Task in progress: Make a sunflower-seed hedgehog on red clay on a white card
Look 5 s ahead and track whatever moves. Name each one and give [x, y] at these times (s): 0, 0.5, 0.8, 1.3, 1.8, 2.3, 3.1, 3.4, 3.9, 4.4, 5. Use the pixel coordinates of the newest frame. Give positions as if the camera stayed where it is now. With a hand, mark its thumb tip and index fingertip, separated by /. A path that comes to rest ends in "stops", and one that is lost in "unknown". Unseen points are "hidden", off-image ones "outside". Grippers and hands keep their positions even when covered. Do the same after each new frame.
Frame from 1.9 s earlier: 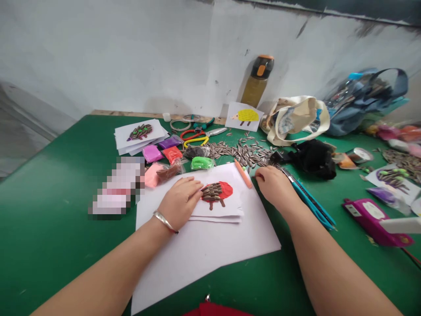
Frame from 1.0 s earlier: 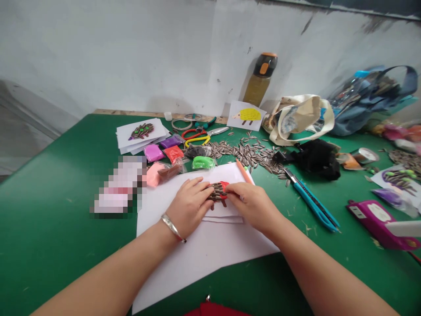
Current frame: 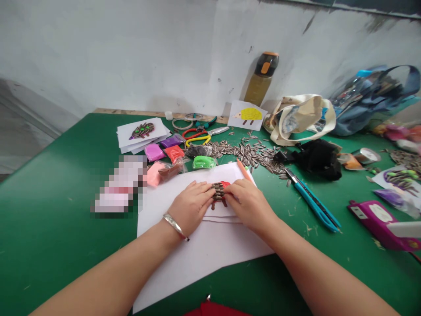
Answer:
striped sunflower seed: hidden hidden hidden hidden hidden hidden hidden hidden hidden [244, 170] [228, 189]
left hand: [211, 197]/[219, 191] [211, 197]/[218, 191] [211, 197]/[218, 191] [211, 197]/[218, 191] [212, 197]/[218, 190] [212, 197]/[218, 191] [212, 198]/[218, 192] [212, 199]/[218, 191] [212, 199]/[217, 189] [202, 188]/[206, 183] [209, 194]/[215, 190]
right hand: [228, 193]/[224, 198] [226, 194]/[224, 201] [226, 194]/[223, 199] [232, 195]/[229, 202] [229, 193]/[229, 201] [228, 194]/[229, 202] [247, 177]/[242, 180] [257, 172]/[248, 171] [259, 169]/[255, 172] [251, 175]/[244, 173] [234, 190]/[230, 194]

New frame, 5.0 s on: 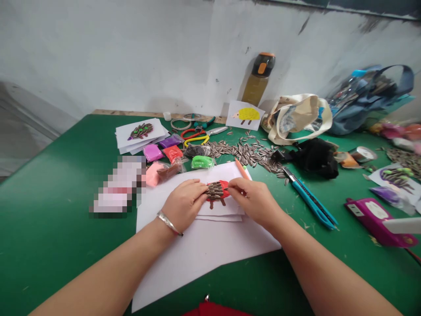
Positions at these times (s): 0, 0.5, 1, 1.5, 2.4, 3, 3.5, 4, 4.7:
striped sunflower seed: [226, 189] [223, 194] [221, 194] [220, 195] [219, 197] [221, 197] [220, 197] hidden hidden
right hand: [232, 189]/[228, 193] [230, 195]/[222, 197] [226, 194]/[223, 198] [226, 195]/[225, 199] [224, 196]/[223, 201] [228, 196]/[231, 205] [226, 196]/[227, 203] [278, 173]/[271, 174] [271, 173]/[266, 173]

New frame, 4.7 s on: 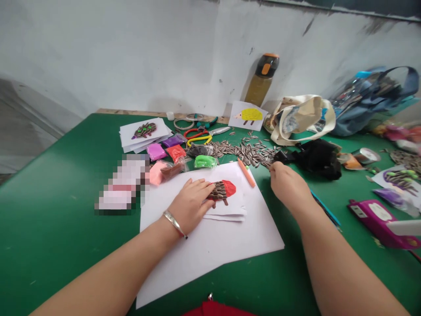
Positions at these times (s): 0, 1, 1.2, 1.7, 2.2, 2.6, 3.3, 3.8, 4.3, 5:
right hand: [274, 173]/[269, 173] [233, 176]/[226, 179] [233, 179]/[224, 180] [230, 178]/[223, 181] [231, 179]/[222, 183] [228, 181]/[222, 187] [234, 182]/[227, 186] [231, 183]/[220, 183] [234, 181]/[228, 186] [289, 171]/[281, 171]

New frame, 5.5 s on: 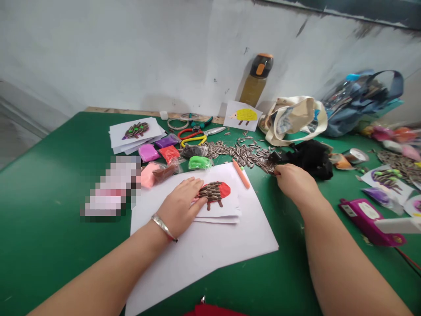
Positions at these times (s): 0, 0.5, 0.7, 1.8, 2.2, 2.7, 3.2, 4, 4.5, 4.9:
striped sunflower seed: hidden hidden hidden hidden hidden hidden hidden [240, 179] [227, 183] [222, 185]
left hand: [205, 199]/[205, 184] [201, 195]/[202, 185] [197, 194]/[201, 197] [199, 197]/[201, 202] [200, 198]/[201, 200] [199, 194]/[201, 196] [199, 196]/[204, 192] [200, 197]/[206, 191] [202, 197]/[208, 189] [205, 200]/[209, 187]
right hand: [280, 176]/[276, 178] [275, 177]/[275, 180] [276, 177]/[274, 182] [277, 179]/[274, 183] [276, 180]/[274, 184] [274, 184]/[274, 188] [275, 189]/[271, 192] [241, 183]/[240, 183] [233, 183]/[230, 187] [229, 184]/[223, 189]

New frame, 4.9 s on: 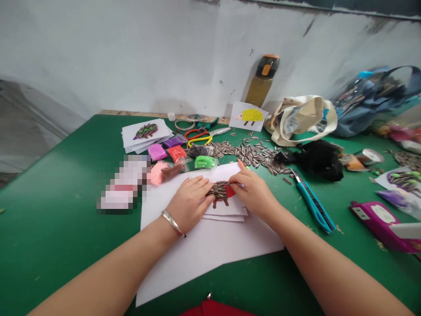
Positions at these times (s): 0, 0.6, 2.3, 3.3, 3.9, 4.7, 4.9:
striped sunflower seed: hidden hidden hidden [251, 174] [230, 187] [226, 186] [226, 185]
right hand: [234, 182]/[228, 187] [231, 182]/[224, 188] [273, 175]/[271, 180] [257, 176]/[251, 175] [239, 188]/[232, 190] [234, 185]/[229, 190] [234, 185]/[228, 191]

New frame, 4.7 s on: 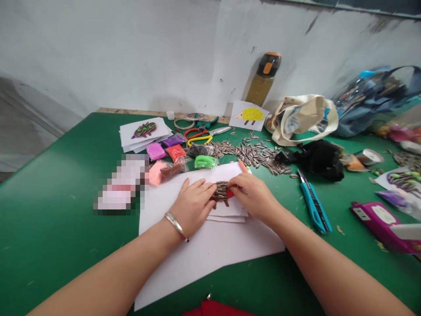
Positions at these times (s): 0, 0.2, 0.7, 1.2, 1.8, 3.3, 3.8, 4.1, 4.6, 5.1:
right hand: [235, 186]/[230, 191] [234, 185]/[229, 192] [234, 186]/[231, 190] [234, 186]/[236, 196] [251, 178]/[250, 187] [239, 188]/[234, 190] [236, 189]/[228, 193] [234, 189]/[228, 193] [232, 189]/[227, 194] [231, 190]/[228, 196]

